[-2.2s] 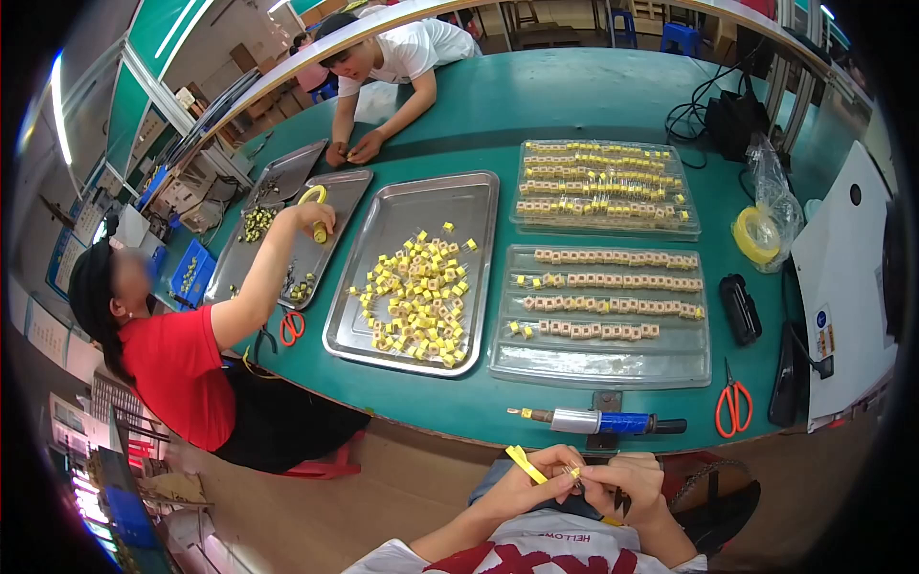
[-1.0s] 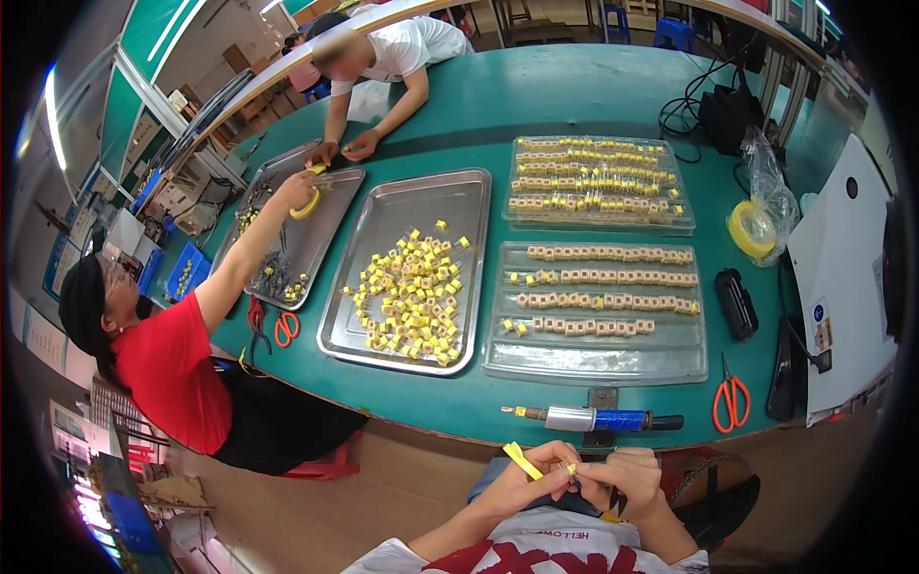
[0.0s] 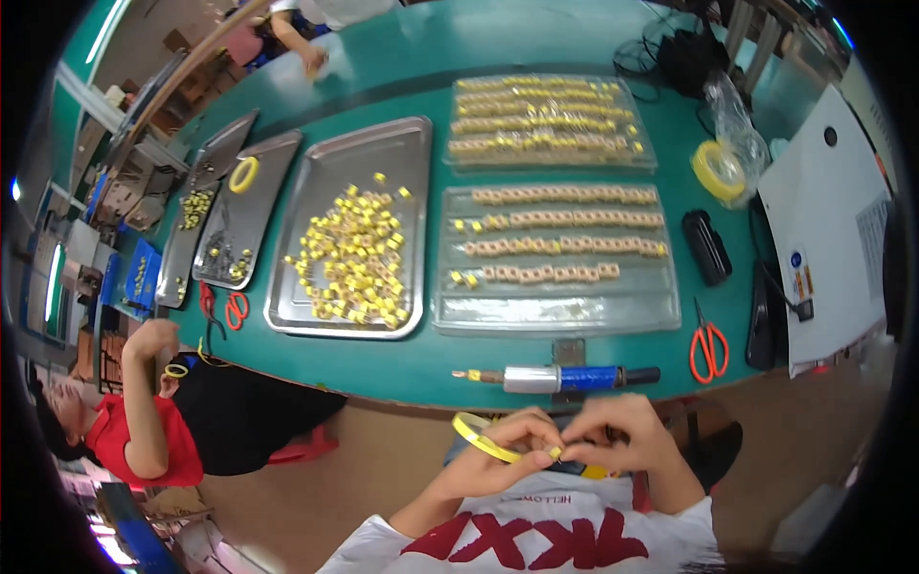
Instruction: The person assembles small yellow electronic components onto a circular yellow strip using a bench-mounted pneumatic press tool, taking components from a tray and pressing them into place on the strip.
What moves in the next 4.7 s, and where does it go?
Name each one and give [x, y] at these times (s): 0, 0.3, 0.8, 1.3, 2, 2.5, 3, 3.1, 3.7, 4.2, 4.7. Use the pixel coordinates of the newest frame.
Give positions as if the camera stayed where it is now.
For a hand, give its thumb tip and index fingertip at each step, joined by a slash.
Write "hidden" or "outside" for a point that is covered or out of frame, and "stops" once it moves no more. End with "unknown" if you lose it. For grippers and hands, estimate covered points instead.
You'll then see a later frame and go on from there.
yellow tape roll: [484, 438] [478, 447] [474, 461] [474, 463] [483, 456] [476, 460] [473, 459] [472, 461] [465, 460] [481, 453] [484, 459]
small yellow pinned coil component: [554, 452] [548, 451] [547, 463] [548, 463] [544, 468] [549, 459] [549, 460] [549, 461] [549, 458] [539, 460] [547, 479]
small black thread snips: [609, 435] [605, 431] [600, 450] [601, 450] [602, 451] [599, 442] [597, 441] [597, 441] [596, 437] [599, 470] [606, 458]
left hand: [550, 454]/[558, 444] [553, 451]/[550, 437] [550, 456]/[548, 447] [544, 453]/[552, 448] [554, 466]/[546, 457] [549, 456]/[547, 445] [546, 455]/[547, 444] [546, 454]/[547, 444] [541, 448]/[543, 449] [548, 476]/[542, 444] [554, 490]/[555, 468]
right hand: [564, 450]/[566, 436] [559, 452]/[556, 433] [554, 464]/[560, 439] [553, 462]/[568, 433] [565, 478]/[565, 446] [556, 471]/[559, 436] [559, 466]/[561, 435] [559, 468]/[560, 436] [555, 466]/[564, 421] [549, 473]/[560, 477] [563, 488]/[562, 467]

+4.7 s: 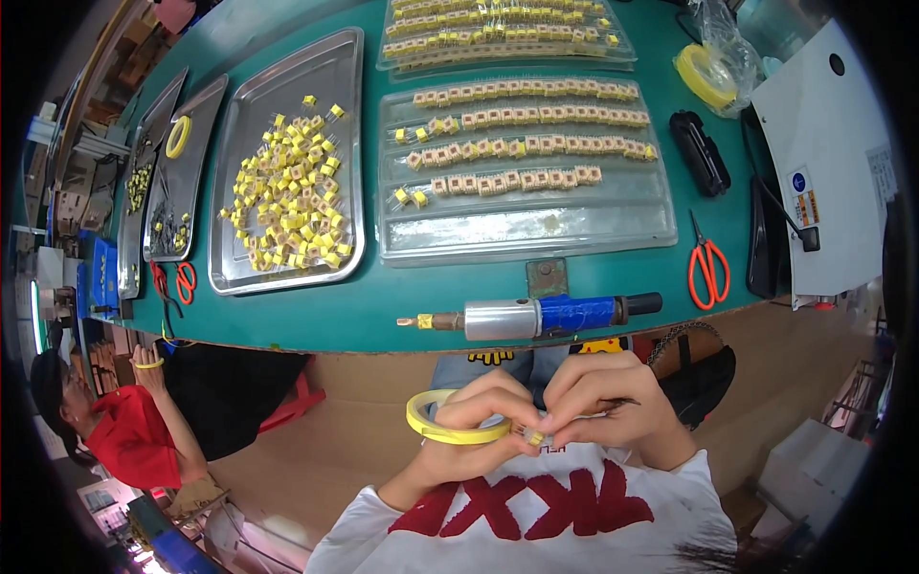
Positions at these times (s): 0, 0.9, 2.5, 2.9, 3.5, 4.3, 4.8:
yellow tape roll: [457, 416] [439, 427] [413, 413] [357, 411] [362, 426] [371, 422] [371, 422]
small yellow pinned coil component: [534, 436] [538, 420] [473, 404] [399, 380] [419, 398] [435, 397] [435, 397]
small black thread snips: [603, 410] [586, 405] hidden hidden [487, 416] stops
orange-handled scissors: [707, 267] [707, 267] [702, 266] [700, 388] [471, 435] stops
left hand: [543, 447]/[542, 421] [533, 422]/[529, 406] [491, 418]/[462, 386] [418, 389]/[388, 371] [433, 396]/[401, 388] [454, 398]/[417, 388] [448, 392]/[417, 388]
right hand: [554, 448]/[550, 424] [546, 422]/[533, 393] [701, 286]/[722, 240] [713, 367]/[705, 343] [461, 446]/[462, 408] stops

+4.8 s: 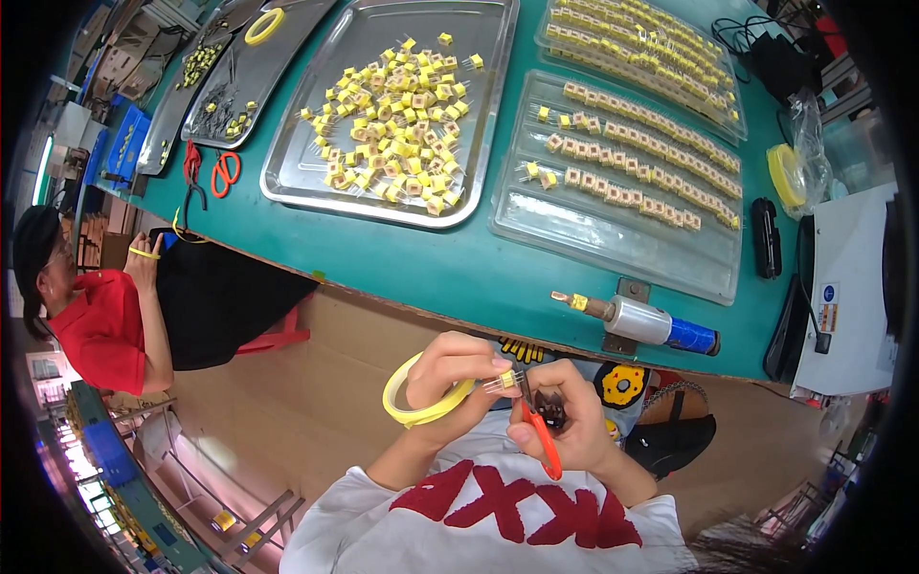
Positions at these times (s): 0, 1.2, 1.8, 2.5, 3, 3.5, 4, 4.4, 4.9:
yellow tape roll: [427, 389] [474, 399] [532, 402] [502, 401] [500, 405] [494, 411] [487, 402] stops
small yellow pinned coil component: [507, 379] [538, 407] [590, 432] [593, 423] [589, 422] [589, 423] [584, 417] stops
small black thread snips: [549, 412] [769, 360] [656, 422] [639, 407] [636, 405] [631, 410] [645, 433] stops
orange-handled scissors: [538, 426] [756, 356] [745, 332] stops
left hand: [515, 377]/[498, 366] [551, 413]/[540, 391] [593, 441]/[599, 415] [587, 426]/[593, 412] [583, 425]/[593, 407] [576, 416]/[591, 406] [575, 417]/[578, 400] stops
right hand: [510, 432]/[525, 392] [755, 340]/[768, 335] [614, 431]/[617, 410] [601, 427]/[605, 395] [601, 422]/[598, 397] [598, 422]/[598, 395] [605, 422]/[611, 408] stops

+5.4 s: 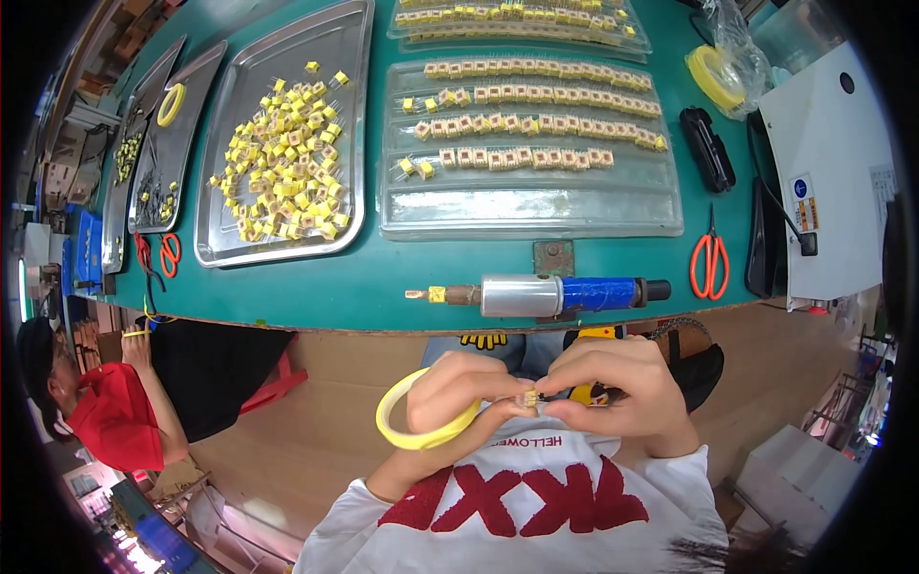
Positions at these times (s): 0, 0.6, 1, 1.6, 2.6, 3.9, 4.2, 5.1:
yellow tape roll: [427, 409] [438, 408] [432, 410] [424, 408] [388, 393] [436, 415] [478, 411] [450, 333]
small yellow pinned coil component: [528, 400] [538, 405] [536, 404] [526, 400] [488, 399] [419, 295] stops
small black thread snips: [603, 395] [586, 387] [569, 377] [576, 393] [571, 432] hidden [576, 419] [518, 404]
left hand: [530, 404]/[519, 386] [536, 405]/[529, 391] [530, 406]/[523, 389] [525, 401]/[515, 384] [494, 398]/[485, 381] [503, 436]/[522, 411] [528, 453]/[546, 439] [468, 368]/[508, 391]
right hand: [550, 406]/[552, 386] [543, 416]/[548, 386] [542, 415]/[545, 381] [536, 409]/[536, 381] [546, 421]/[526, 411] unknown

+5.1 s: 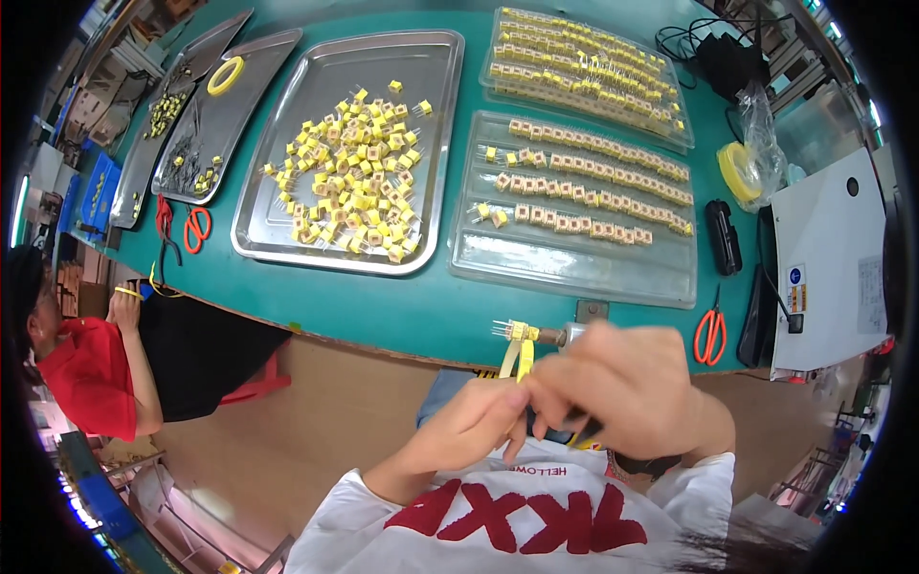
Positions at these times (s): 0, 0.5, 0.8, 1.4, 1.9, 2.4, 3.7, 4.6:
yellow tape roll: [515, 366] [502, 348] [502, 344] [502, 340] [502, 336] [504, 336] [498, 359] [499, 365]
small black thread snips: [582, 423] [584, 312] [575, 311] [558, 273] [585, 278] [588, 325] [745, 349] [693, 309]
black crank handle of winding tool: hidden hidden hidden hidden hidden hidden [695, 334] [655, 321]
left hand: [522, 397]/[544, 421] [503, 369]/[528, 422] [510, 369]/[530, 417] unknown
right hand: [546, 385]/[552, 370] [534, 331]/[537, 318] [535, 324]/[541, 313] [522, 324]/[541, 328] [542, 321]/[539, 310] [544, 344]/[535, 324] [728, 296]/[726, 303] [675, 275]/[679, 273]

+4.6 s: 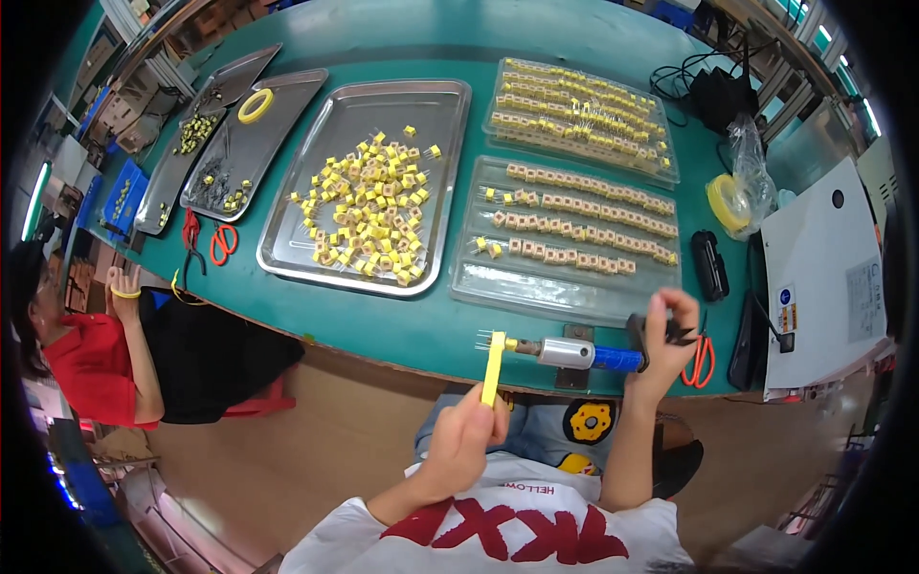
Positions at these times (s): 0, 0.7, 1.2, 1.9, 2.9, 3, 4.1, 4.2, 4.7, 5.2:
yellow tape roll: [491, 379] [491, 379] [485, 381] [488, 374] [495, 357] [495, 357] [499, 352] [497, 350] [503, 348] [501, 326]
small black thread snips: [678, 333] [694, 332] [706, 341] [674, 345] [731, 368] [733, 369] [663, 381] [674, 440] [714, 335] [679, 426]
black crank handle of winding tool: [638, 342] [651, 333] [656, 334] [636, 347] [670, 350] [671, 350] [661, 374] [641, 401] [664, 339] [647, 398]
left hand: [487, 399]/[497, 423] [480, 406]/[492, 435] [475, 408]/[483, 436] [479, 401]/[487, 430] [490, 384]/[499, 412] [491, 383]/[499, 413] [499, 380]/[506, 402] [497, 377]/[504, 400] [499, 369]/[507, 400] [504, 351]/[512, 367]
right hand: [660, 301]/[664, 300] [691, 291]/[697, 290] [692, 295]/[696, 297] [655, 310]/[657, 311] [718, 319]/[725, 322] [717, 316]/[723, 319] [655, 352]/[660, 356] [659, 395]/[667, 403] [693, 297]/[696, 297] [669, 400]/[674, 394]

